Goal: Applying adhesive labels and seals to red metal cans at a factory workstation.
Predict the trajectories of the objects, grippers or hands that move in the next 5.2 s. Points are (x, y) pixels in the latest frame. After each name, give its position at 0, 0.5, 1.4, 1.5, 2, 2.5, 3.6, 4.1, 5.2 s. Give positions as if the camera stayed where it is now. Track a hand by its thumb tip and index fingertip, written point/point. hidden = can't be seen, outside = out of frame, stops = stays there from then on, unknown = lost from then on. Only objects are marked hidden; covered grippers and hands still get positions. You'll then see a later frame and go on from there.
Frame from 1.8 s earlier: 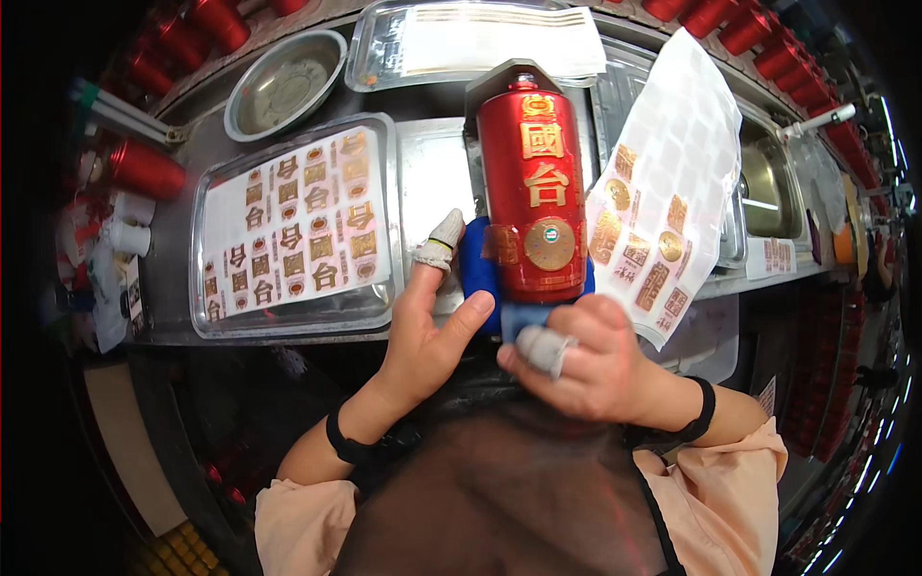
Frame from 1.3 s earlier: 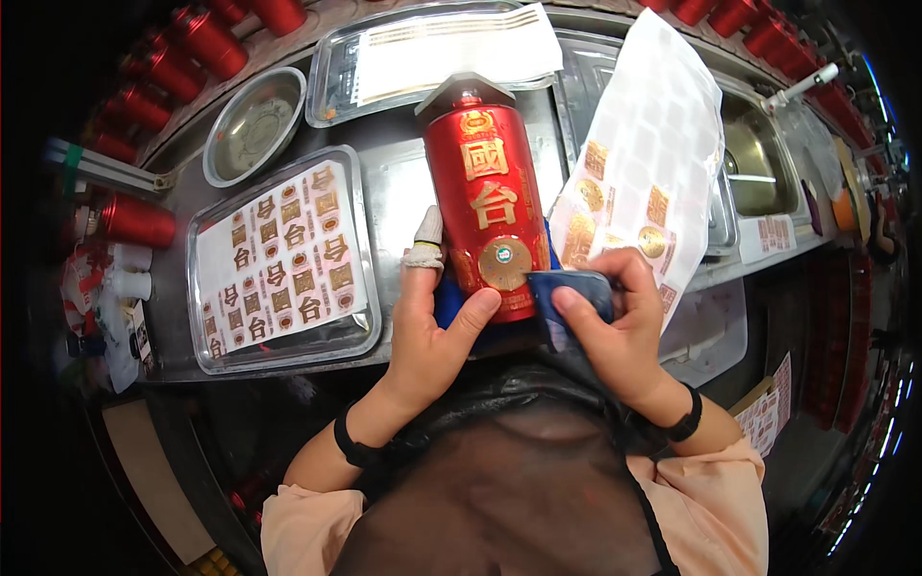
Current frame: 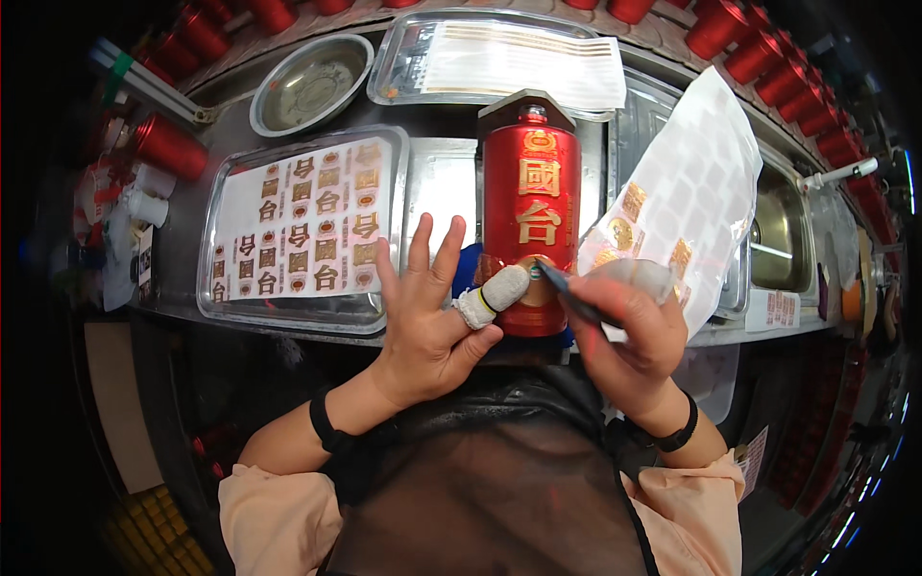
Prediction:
blue squeegee card: (571, 295) (505, 331) (571, 417) (595, 398) (591, 352) stops
gold label strip: (530, 281) (541, 279) (542, 281) (550, 283) (548, 285) (550, 284) (550, 285) (550, 284) (539, 285)
left hand: (501, 328)/(504, 286) (472, 337)/(466, 246) (533, 332)/(512, 221) (536, 343)/(521, 234) (534, 282)/(484, 192) (542, 293)/(483, 193) unknown
right hand: (573, 308)/(580, 284) (520, 373)/(495, 355) (552, 398)/(549, 399) (567, 344)/(576, 363) (562, 276)/(582, 276) (567, 277)/(581, 275) (562, 281)/(583, 275) (569, 277)/(584, 274) (569, 277)/(579, 279)

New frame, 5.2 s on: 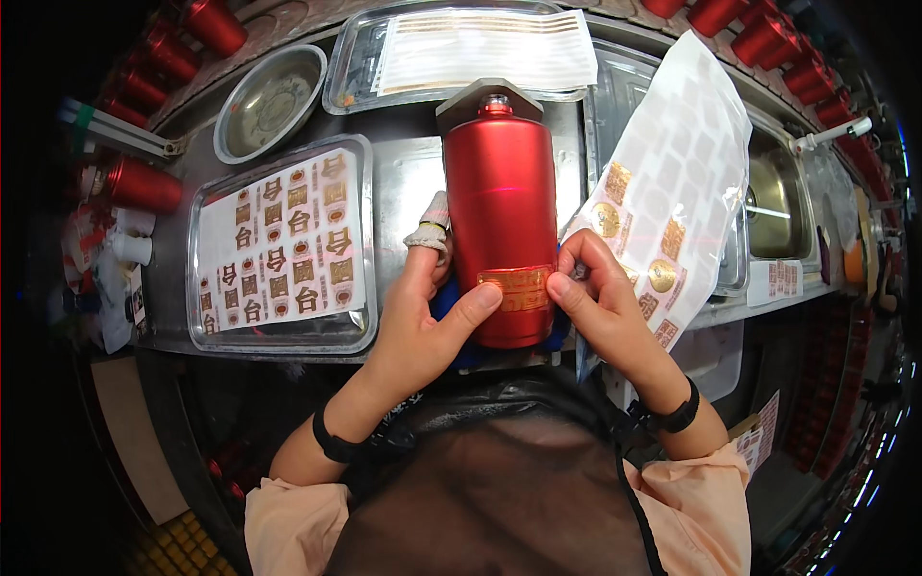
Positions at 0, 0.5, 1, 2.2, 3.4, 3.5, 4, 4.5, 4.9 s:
blue squeegee card: (585, 359) (585, 354) (582, 365) (583, 355) (583, 372) (597, 345) (570, 287) (557, 295) (592, 271)
gold label strip: (517, 288) (518, 289) (506, 285) (499, 287) (504, 286) (503, 285) (504, 288) (506, 285) (518, 286)
left hand: (499, 291)/(453, 203) (500, 274)/(455, 192) (509, 289)/(449, 195) (529, 294)/(466, 206) (512, 301)/(443, 198) (505, 301)/(439, 200) (494, 303)/(442, 209) (500, 307)/(445, 210) (518, 358)/(466, 224)
right hand: (549, 276)/(561, 276) (540, 268)/(562, 276) (535, 294)/(560, 281) (530, 277)/(553, 280) (530, 315)/(559, 296) (559, 278)/(573, 280) (565, 289)/(579, 257) (558, 287)/(552, 253) (570, 279)/(564, 250)

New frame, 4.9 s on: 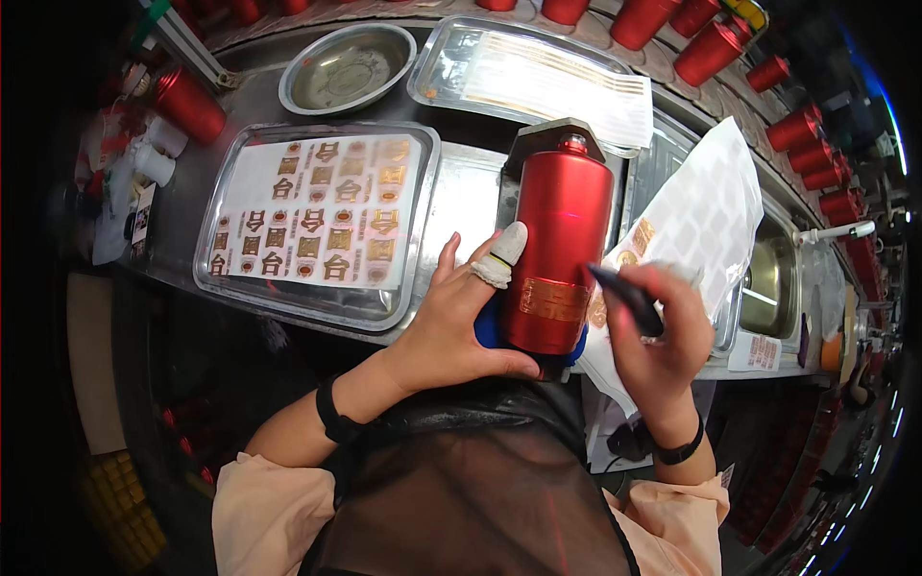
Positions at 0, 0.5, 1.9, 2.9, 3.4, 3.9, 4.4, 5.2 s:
blue squeegee card: (628, 298) (534, 356) (606, 316) (627, 301) (583, 344) (628, 327) (591, 351) (580, 379)
left hand: (535, 366)/(523, 235) (540, 344)/(531, 244) (523, 352)/(528, 246) (521, 336)/(532, 250) (521, 341)/(520, 247) (536, 340)/(568, 294) (523, 345)/(549, 324) (535, 339)/(548, 258)
right hand: (604, 302)/(614, 275) (560, 372)/(541, 363) (600, 296)/(620, 287) (614, 292)/(635, 282) (573, 339)/(588, 330) (617, 318)/(637, 311) (577, 350)/(600, 346) (564, 376)/(576, 362)

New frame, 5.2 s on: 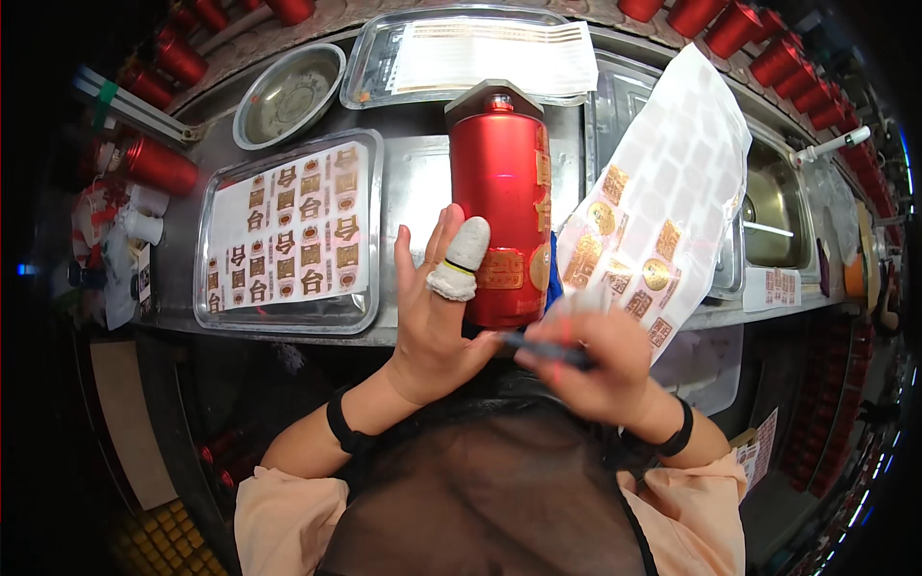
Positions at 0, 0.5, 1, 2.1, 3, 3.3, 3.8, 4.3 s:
blue squeegee card: (547, 350) (585, 272) (587, 281) (583, 332) (581, 362) (585, 332) (574, 331) (572, 332)
gold label strip: (501, 269) (494, 272) (507, 271) (503, 277) (525, 279) stops
left hand: (508, 315)/(485, 229) (506, 314)/(460, 222) (510, 331)/(476, 216) (486, 263)/(439, 188) (480, 262)/(445, 193) (523, 282)/(450, 192) (512, 274)/(454, 193) (508, 265)/(457, 192)
right hand: (532, 349)/(537, 333) (557, 272)/(575, 250) (587, 262)/(589, 256) (533, 275)/(550, 266) (554, 290)/(563, 284) (560, 269)/(567, 270) (548, 269)/(560, 272) (545, 270)/(559, 271)

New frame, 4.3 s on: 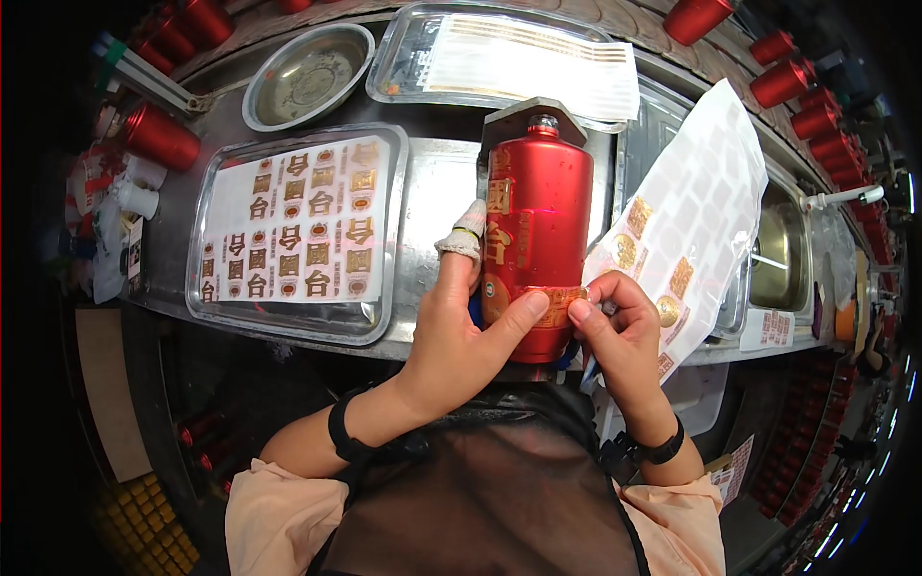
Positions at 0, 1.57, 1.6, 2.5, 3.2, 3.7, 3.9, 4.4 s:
blue squeegee card: (591, 367) (596, 374) (598, 371) (590, 365) (593, 366) (595, 362) (598, 361) (611, 348)
left hand: (540, 298)/(489, 210) (547, 306)/(486, 205) (546, 306)/(487, 206) (539, 292)/(492, 204) (515, 312)/(480, 214) (524, 310)/(483, 214) (522, 318)/(482, 216) (524, 336)/(484, 223)
right hand: (571, 303)/(584, 305) (573, 305)/(584, 301) (576, 303)/(586, 297) (561, 298)/(579, 281) (566, 304)/(585, 279) (570, 303)/(587, 277) (576, 304)/(590, 278) (615, 282)/(614, 277)

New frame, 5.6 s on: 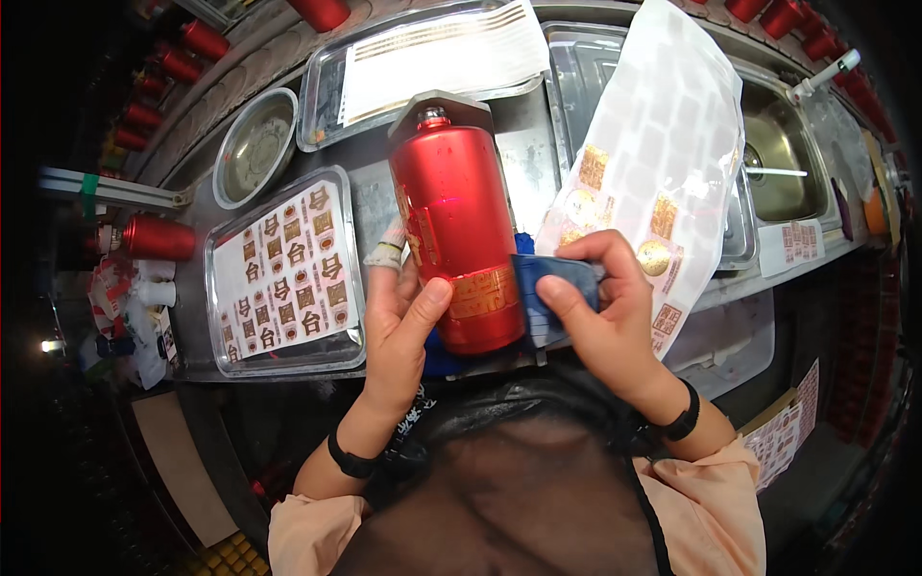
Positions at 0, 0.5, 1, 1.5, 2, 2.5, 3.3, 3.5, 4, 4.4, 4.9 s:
blue squeegee card: (553, 292) (567, 254) (549, 301) (572, 301) (585, 301) (550, 305) (544, 301) (576, 271) (567, 295) (558, 298) (535, 357)
gold label strip: (480, 292) (484, 288) (493, 289) (505, 284) (503, 282) (489, 284) (476, 291) (499, 284) (493, 286) (491, 288) (499, 291)
left hand: (445, 278)/(413, 215) (450, 273)/(417, 211) (441, 295)/(411, 231) (491, 350)/(470, 278) (513, 352)/(522, 306) (459, 338)/(464, 283) (463, 334)/(434, 276) (471, 343)/(443, 280) (472, 336)/(456, 279) (465, 338)/(445, 274) (490, 346)/(463, 270)
right hand: (547, 278)/(561, 258) (554, 252)/(568, 231) (549, 325)/(536, 321) (557, 313)/(570, 291) (582, 293)/(598, 269) (539, 286)/(558, 270) (541, 271)/(555, 256) (565, 253)/(580, 238) (539, 297)/(554, 280) (532, 315)/(534, 296) (518, 344)/(522, 335)

